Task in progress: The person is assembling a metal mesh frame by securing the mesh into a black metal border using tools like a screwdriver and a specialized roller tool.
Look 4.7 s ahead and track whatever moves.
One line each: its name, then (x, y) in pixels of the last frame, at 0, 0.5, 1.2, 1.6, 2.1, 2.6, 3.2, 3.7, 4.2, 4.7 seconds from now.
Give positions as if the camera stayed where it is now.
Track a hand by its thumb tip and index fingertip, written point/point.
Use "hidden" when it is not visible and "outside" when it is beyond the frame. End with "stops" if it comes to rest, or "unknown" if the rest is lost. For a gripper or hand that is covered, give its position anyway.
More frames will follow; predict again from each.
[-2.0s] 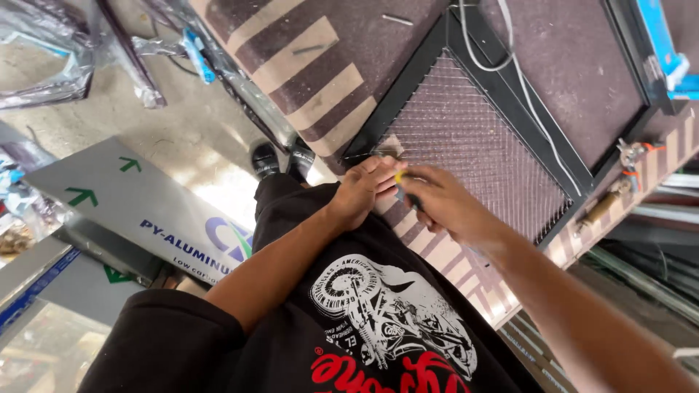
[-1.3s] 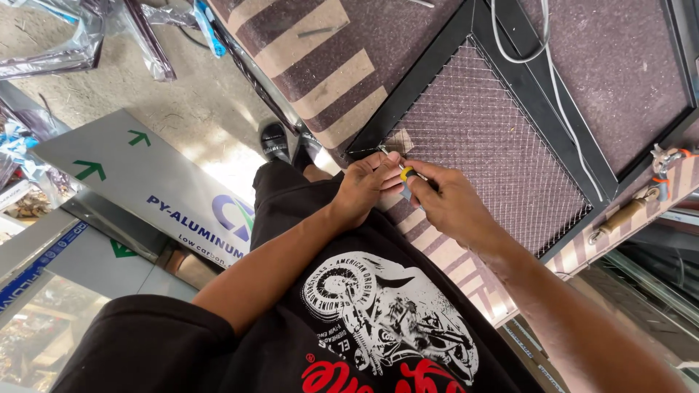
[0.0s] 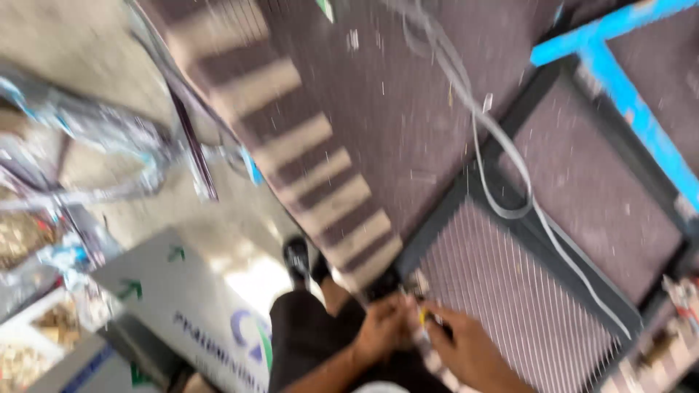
yellow and black screwdriver: (430, 319) (434, 311) (424, 308) (435, 325) (432, 319) (417, 311) (434, 321) (429, 321) (427, 316) (425, 316)
left hand: (406, 303)/(413, 304) (409, 289)/(417, 295) (409, 289)/(420, 300) (413, 298)/(425, 302) (407, 289)/(419, 298) (400, 289)/(397, 312) (423, 307)/(433, 302) (416, 301)/(430, 303) (416, 300)/(426, 304) (416, 300)/(424, 306)
right hand: (429, 322)/(424, 302) (433, 317)/(420, 308) (414, 310)/(410, 300) (430, 342)/(433, 316) (429, 326)/(427, 298) (431, 330)/(421, 298) (439, 331)/(431, 307) (432, 332)/(428, 306) (427, 325)/(425, 300) (429, 326)/(427, 299)

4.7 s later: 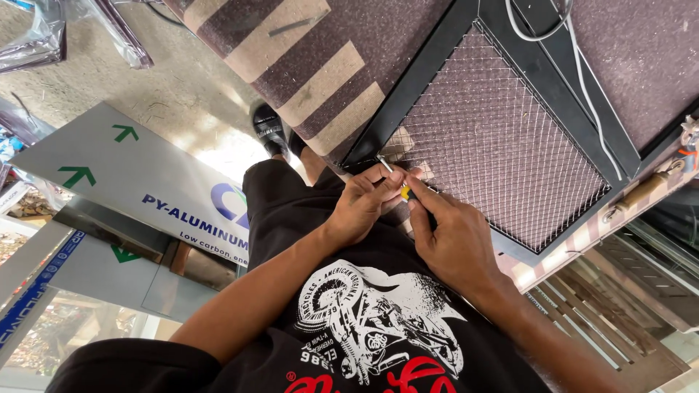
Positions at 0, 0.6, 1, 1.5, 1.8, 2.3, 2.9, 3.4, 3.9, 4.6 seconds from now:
yellow and black screwdriver: (407, 193) (407, 185) (410, 176) (411, 191) (408, 185) (445, 234) (470, 267) (485, 266) (509, 250) (531, 256)
black hinged frame with mesh panel: (552, 93) (552, 93) (552, 93) (552, 93) (552, 93) (552, 93) (552, 93) (552, 93) (552, 93) (550, 69)
grey rubber spline cord: (567, 22) (567, 22) (567, 22) (567, 22) (567, 22) (567, 22) (567, 22) outside outside outside
left hand: (398, 175)/(408, 180) (395, 171)/(408, 178) (388, 164)/(406, 168) (390, 166)/(403, 171) (390, 163)/(404, 169) (368, 145)/(398, 156) (534, 135)/(547, 120) (547, 69)/(559, 58) outside (424, 224)/(456, 200)
right hand: (412, 204)/(411, 173) (409, 191)/(407, 166) (415, 183)/(410, 182) (415, 202)/(411, 180) (410, 194)/(409, 175) (406, 212)/(420, 212) (467, 277)/(471, 266) (480, 271)/(492, 268) (485, 258)/(510, 259) (533, 267)/(536, 264)

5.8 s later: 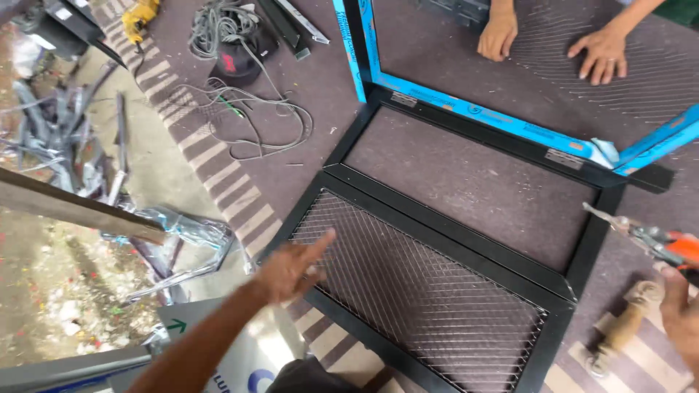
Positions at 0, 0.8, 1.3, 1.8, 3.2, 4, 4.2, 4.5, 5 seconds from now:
orange-handled tin snips: (653, 240) (346, 343) (265, 173) (275, 314) outside outside outside outside outside
left hand: (324, 278)/(329, 230) (373, 332)/(395, 339) (283, 185)/(271, 166) (298, 325)/(298, 330) outside unknown
right hand: (670, 284)/(680, 293) outside outside outside outside outside outside outside outside

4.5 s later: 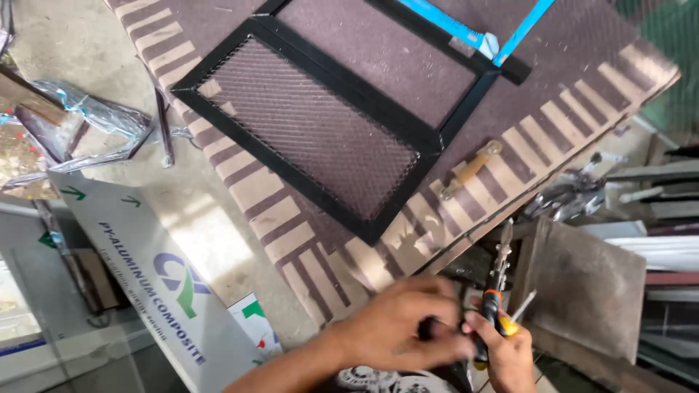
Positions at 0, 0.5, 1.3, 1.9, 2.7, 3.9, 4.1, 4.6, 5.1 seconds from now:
yellow and black screwdriver: (509, 323) (565, 131) (500, 180) (666, 134) outside outside outside outside outside
black hinged frame with mesh panel: (349, 82) (349, 82) (351, 94) (350, 89) (342, 97) (346, 119) (368, 92) outside outside
orange-handled tin snips: (497, 278) (580, 113) (576, 118) stops
wooden-handled spline roller: (471, 170) (471, 170) (477, 190) (662, 88) outside outside outside outside hidden
left hand: (458, 362)/(443, 344) (417, 279)/(424, 278) (443, 207)/(431, 174) (403, 208)/(397, 188) (390, 216)/(386, 178) (322, 229)/(280, 223) (377, 199)/(344, 158) (631, 71)/outside (683, 34)/outside
right hand: (479, 319)/(480, 304) (541, 146)/(559, 148) (487, 193)/(480, 174) (642, 114)/(624, 109) outside outside outside outside outside

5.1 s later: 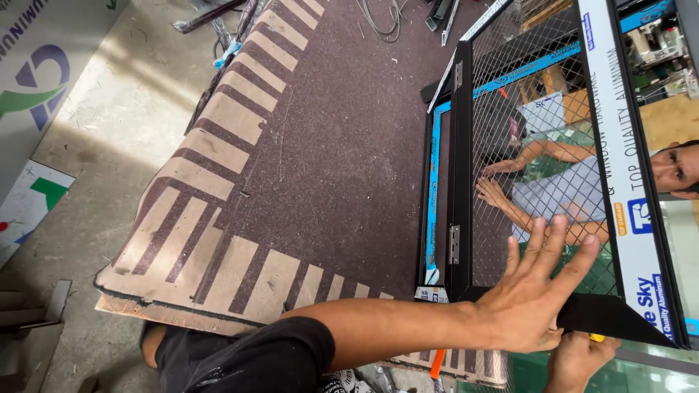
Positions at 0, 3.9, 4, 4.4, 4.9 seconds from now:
yellow and black screwdriver: (596, 337) hidden hidden (584, 338) (556, 343)
black hinged frame with mesh panel: (530, 164) (343, 166) (327, 164) (329, 168) (347, 163)
wooden-handled spline roller: hidden hidden hidden (600, 324) (567, 326)
left hand: (570, 336)/(590, 239) (213, 232)/(224, 189) (253, 259)/(274, 224) (271, 279)/(291, 248) (386, 288)/(403, 236)

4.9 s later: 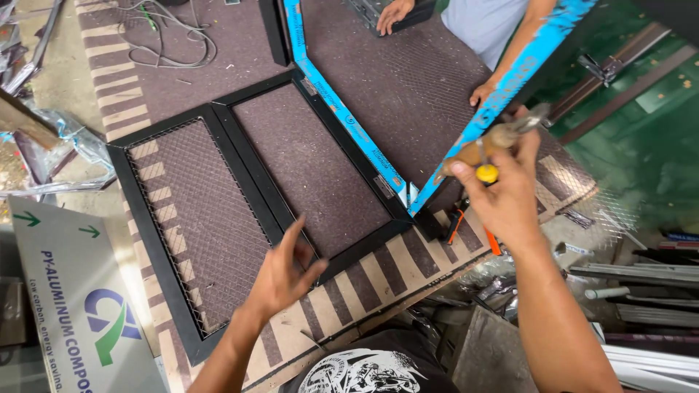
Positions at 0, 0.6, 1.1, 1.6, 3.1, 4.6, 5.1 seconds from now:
yellow and black screwdriver: (487, 172) (524, 235) (428, 271) (335, 270) (204, 271) (210, 273) (210, 273)
wooden-handled spline roller: (483, 148) (510, 214) (408, 248) (344, 277) hidden (199, 277) (199, 277)
loose wire mesh sheet: (491, 120) (491, 120) (491, 120) (491, 120) (555, 174) hidden hidden
left hand: (325, 267)/(303, 217) (547, 119)/(524, 41) (402, 247)/(378, 217) (345, 254)/(349, 250) (223, 273)/(192, 259) (524, 316)/(546, 328) unknown
right hand: (454, 166)/(477, 144) (484, 231)/(483, 225) (412, 276)/(412, 267) (405, 275)/(407, 242) (589, 214)/(616, 236) unknown

